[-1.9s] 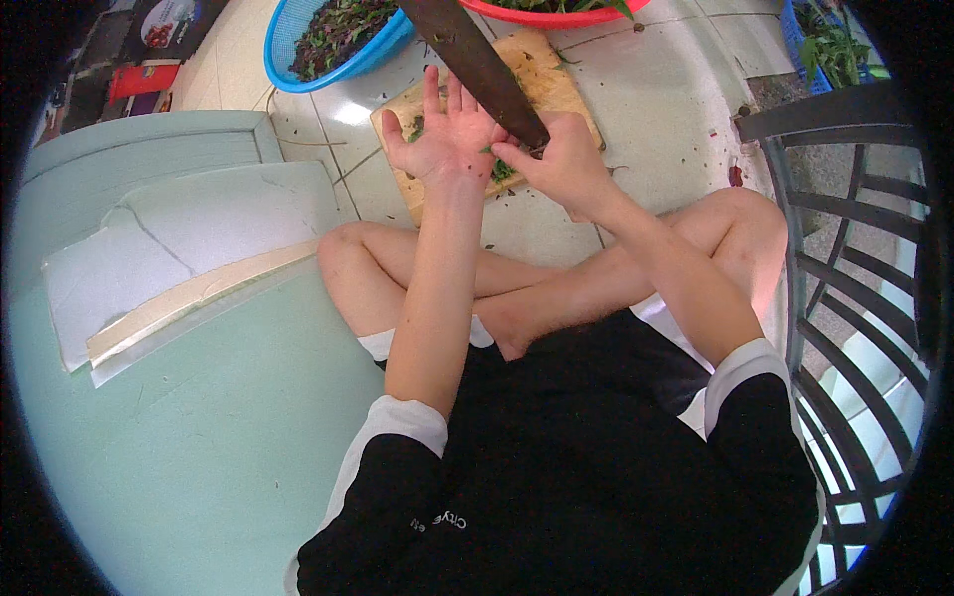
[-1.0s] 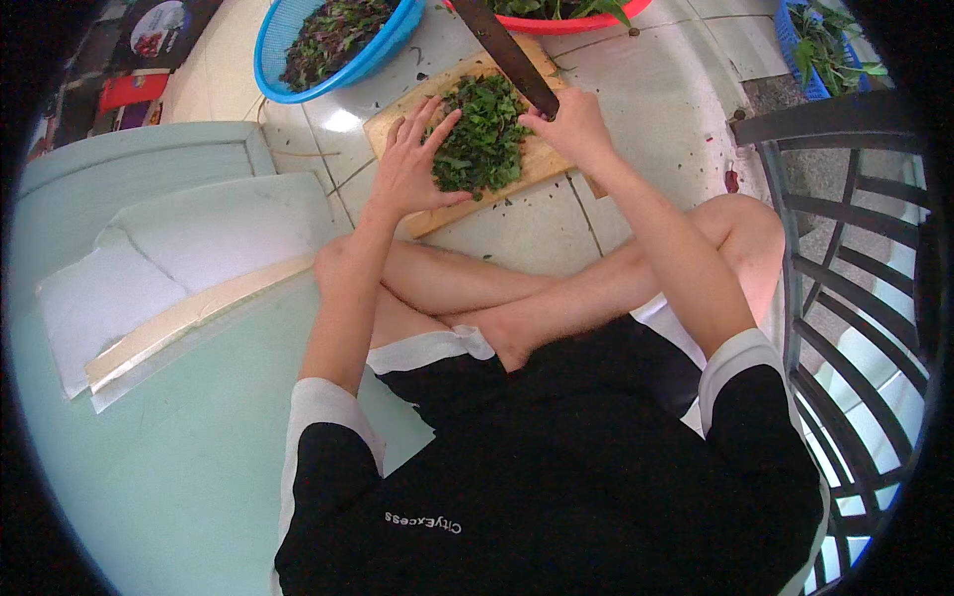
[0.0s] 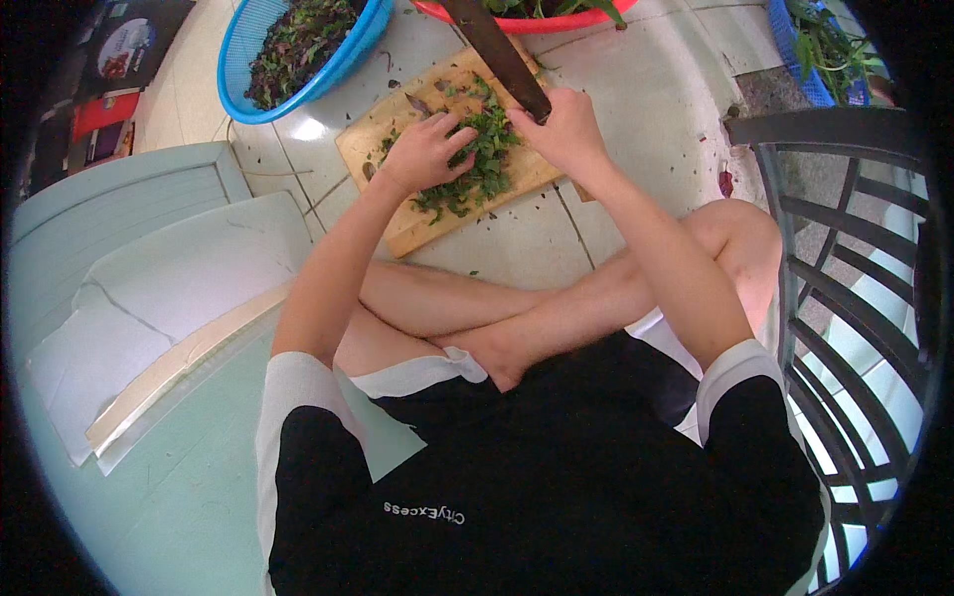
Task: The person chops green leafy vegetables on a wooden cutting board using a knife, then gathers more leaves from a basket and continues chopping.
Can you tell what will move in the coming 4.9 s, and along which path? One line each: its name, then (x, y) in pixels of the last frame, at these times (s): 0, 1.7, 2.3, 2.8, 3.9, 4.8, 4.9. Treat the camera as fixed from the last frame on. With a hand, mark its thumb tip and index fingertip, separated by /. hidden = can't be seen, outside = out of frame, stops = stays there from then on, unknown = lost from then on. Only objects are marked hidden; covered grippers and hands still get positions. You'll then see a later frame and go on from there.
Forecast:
cleaver knife with wooden handle: (507, 64) (536, 76) (558, 81) (566, 83) (521, 123) (510, 152) (507, 152)
left hand: (465, 157)/(470, 134) (323, 54)/(311, 48) (440, 153)/(394, 125) (449, 137)/(414, 108) (453, 137)/(449, 127) (442, 136)/(435, 131) (442, 136)/(436, 130)
right hand: (510, 111)/(524, 114) (572, 103)/(576, 103) (588, 103)/(595, 100) (589, 107)/(600, 104) (560, 161)/(557, 143) (561, 182)/(552, 165) (558, 183)/(550, 164)

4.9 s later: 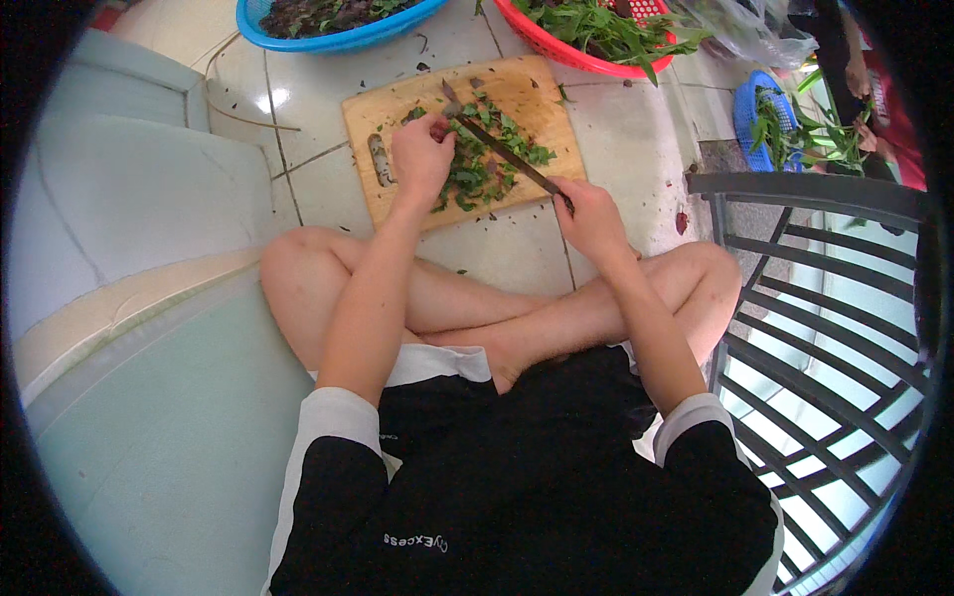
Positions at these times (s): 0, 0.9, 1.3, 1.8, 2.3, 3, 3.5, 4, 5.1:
cleaver knife with wooden handle: (517, 161) (529, 153) (559, 107) (576, 113) (581, 121) (567, 121) (567, 129) (536, 131) (546, 110)
pile of chopped green leaves: (479, 164) (479, 164) (486, 156) (485, 154) (485, 154) (480, 157) (477, 157) (476, 155) (458, 155)
left hand: (450, 133)/(444, 126) (456, 121)/(450, 118) (467, 129)/(451, 96) (455, 117)/(441, 99) (451, 119)/(436, 104) (450, 119)/(444, 113) (449, 117)/(434, 95) (458, 117)/(436, 92) (364, 160)/(360, 142)
right hand: (561, 197)/(555, 180) (572, 186)/(573, 177) (582, 136)/(587, 137) (592, 140)/(596, 141) (597, 149)/(599, 153) (589, 150)/(591, 152) (583, 156)/(587, 166) (563, 165)/(568, 166) (579, 143)/(570, 120)

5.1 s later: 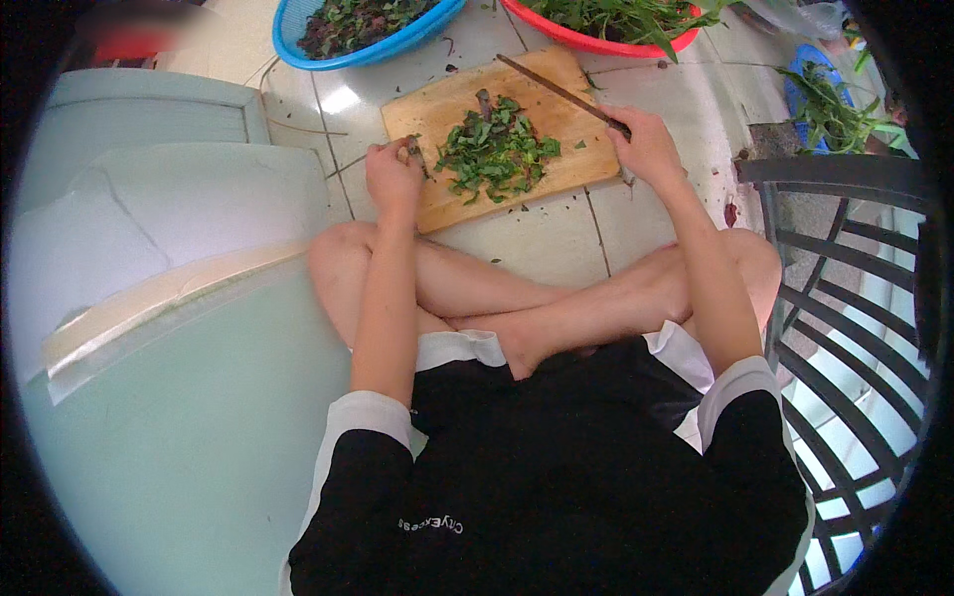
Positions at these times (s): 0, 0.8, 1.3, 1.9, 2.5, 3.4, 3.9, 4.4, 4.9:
cleaver knife with wooden handle: (572, 100) (566, 104) (573, 99) (575, 118) (572, 122) (580, 133) (572, 129) (575, 130) (558, 95)
pile of chopped green leaves: (493, 149) (493, 149) (508, 157) (518, 152) (526, 148) outside (404, 3) hidden hidden
left hand: (406, 159)/(402, 143) (465, 160)/(445, 125) (543, 154)/(532, 117) (539, 175)/(540, 136) (559, 173)/(528, 106) outside outside (487, 117)/(472, 89) (503, 155)/(480, 120)
right hand: (609, 131)/(598, 108) (600, 128)/(593, 110) (603, 121)/(600, 110) (608, 144)/(611, 136) (596, 150)/(607, 144) (608, 161)/(611, 154) (606, 155)/(605, 149) (612, 155)/(614, 151) (598, 123)/(590, 110)

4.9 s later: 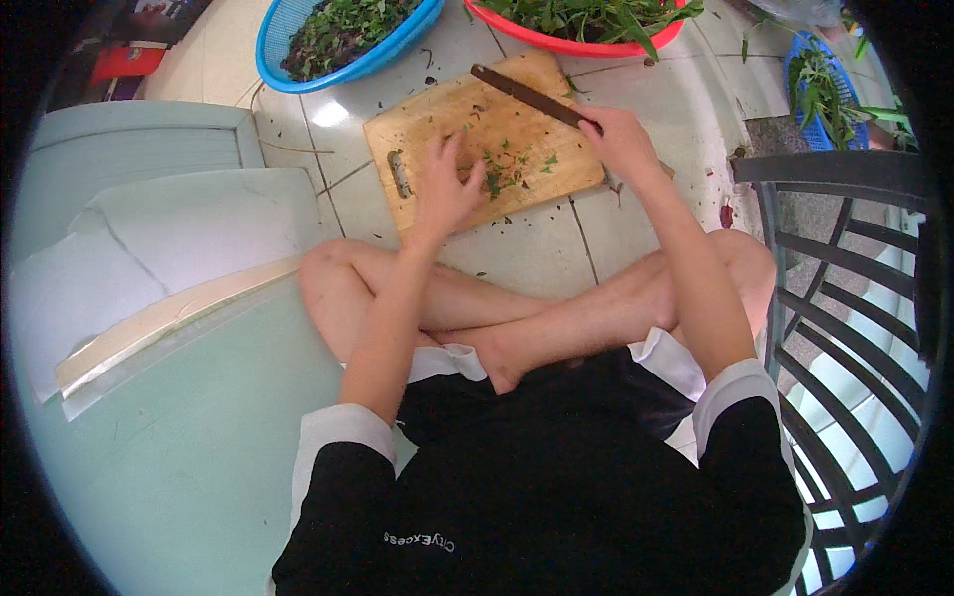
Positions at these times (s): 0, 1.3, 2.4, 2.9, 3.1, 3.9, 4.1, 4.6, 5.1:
cleaver knife with wooden handle: (541, 101) (557, 131) (553, 114) (562, 118) (566, 119) (567, 122) (556, 111) (548, 122) (537, 138)
left hand: (487, 167)/(463, 132) (479, 178)/(469, 158) (395, 172)/(385, 155) (483, 164)/(455, 136) (511, 165)/(469, 128) (495, 159)/(459, 130) (507, 185)/(496, 145) (443, 176)/(433, 162) (458, 179)/(438, 157)
right hand: (583, 129)/(575, 116) (597, 147)/(593, 138) (584, 126)/(591, 116) (599, 137)/(600, 125) (607, 146)/(606, 138) (608, 141)/(605, 137) (595, 125)/(590, 114) (590, 137)/(579, 128) (571, 144)/(558, 137)

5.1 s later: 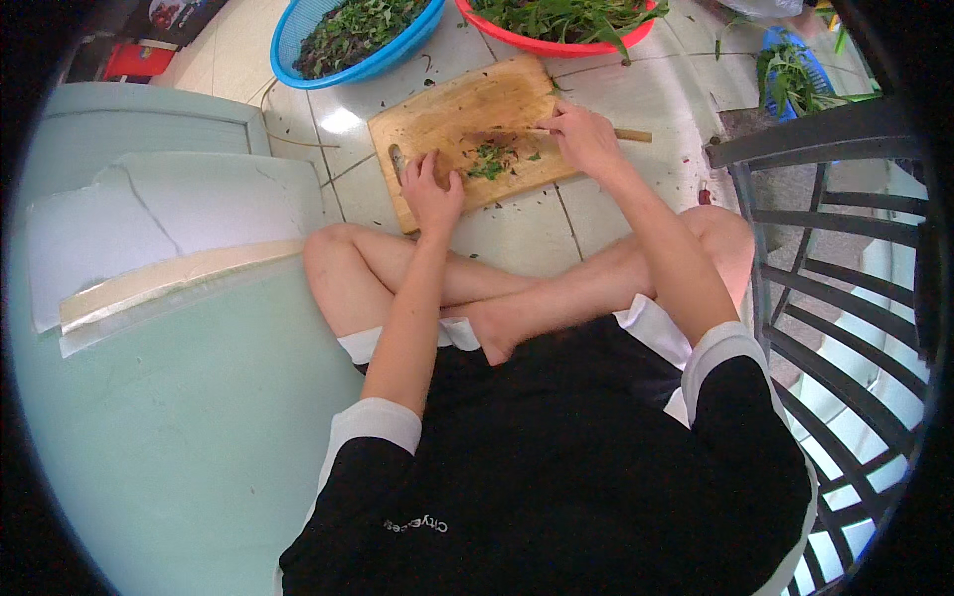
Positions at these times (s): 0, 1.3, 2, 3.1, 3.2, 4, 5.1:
cleaver knife with wooden handle: (525, 133) (561, 139) (541, 149) (555, 118) (553, 119) (543, 139) (528, 132)
small clump of chopped leaf scraps: (489, 162) (503, 156) (505, 157) (326, 12) (326, 12) hidden hidden
left hand: (452, 170)/(435, 151) (488, 162)/(485, 149) (520, 169)/(494, 150) (325, 6)/(319, 4) (331, 10)/(324, 8) (480, 172)/(497, 153) (334, 16)/(336, 4)
right hand: (556, 136)/(544, 131) (583, 168)/(591, 171) (565, 176)/(576, 173) (573, 149)/(578, 145) (576, 149)/(582, 146) (564, 162)/(571, 159) (548, 168)/(556, 164)

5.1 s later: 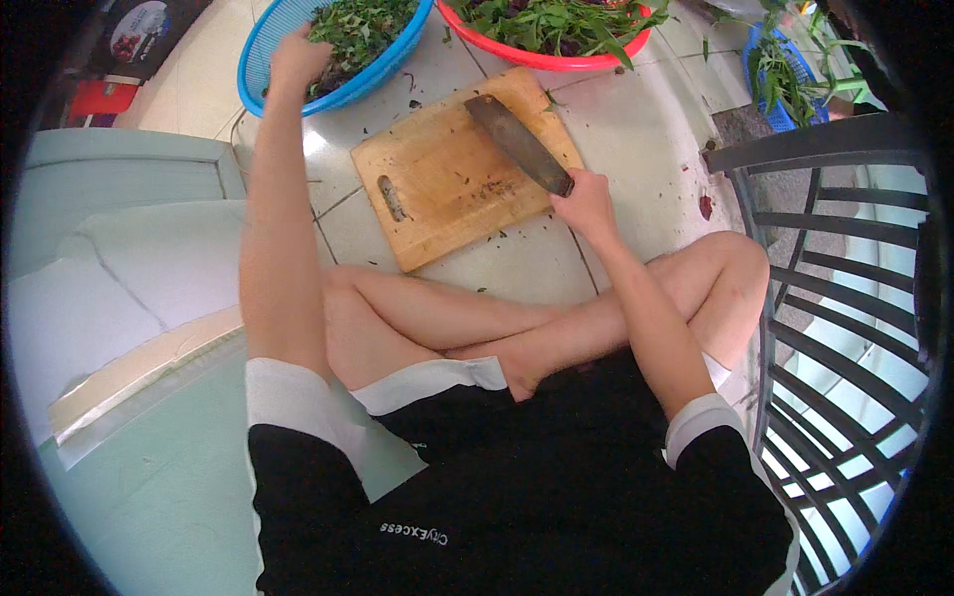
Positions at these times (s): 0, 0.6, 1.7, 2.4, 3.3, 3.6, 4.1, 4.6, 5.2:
cleaver knife with wooden handle: (529, 152) (542, 146) (555, 137) (520, 188) (519, 164) (514, 168) (509, 178) (511, 175) (497, 178)
small green stem piece: hidden hidden hidden hidden (446, 148) (459, 165) (782, 2) hidden hidden
left hand: (310, 34)/(310, 20) (481, 189)/(482, 176) (335, 54)/(324, 44) (453, 73)/(445, 50) (452, 157)/(446, 144) (457, 175)/(447, 165) (787, 7)/outside outside outside
right hand: (554, 190)/(559, 184) (562, 183)/(570, 180) (569, 185)/(576, 170) (573, 198)/(565, 181) (569, 173)/(558, 157) (561, 183)/(554, 170) (557, 193)/(551, 186) (554, 190)/(547, 185) (540, 191)/(533, 184)

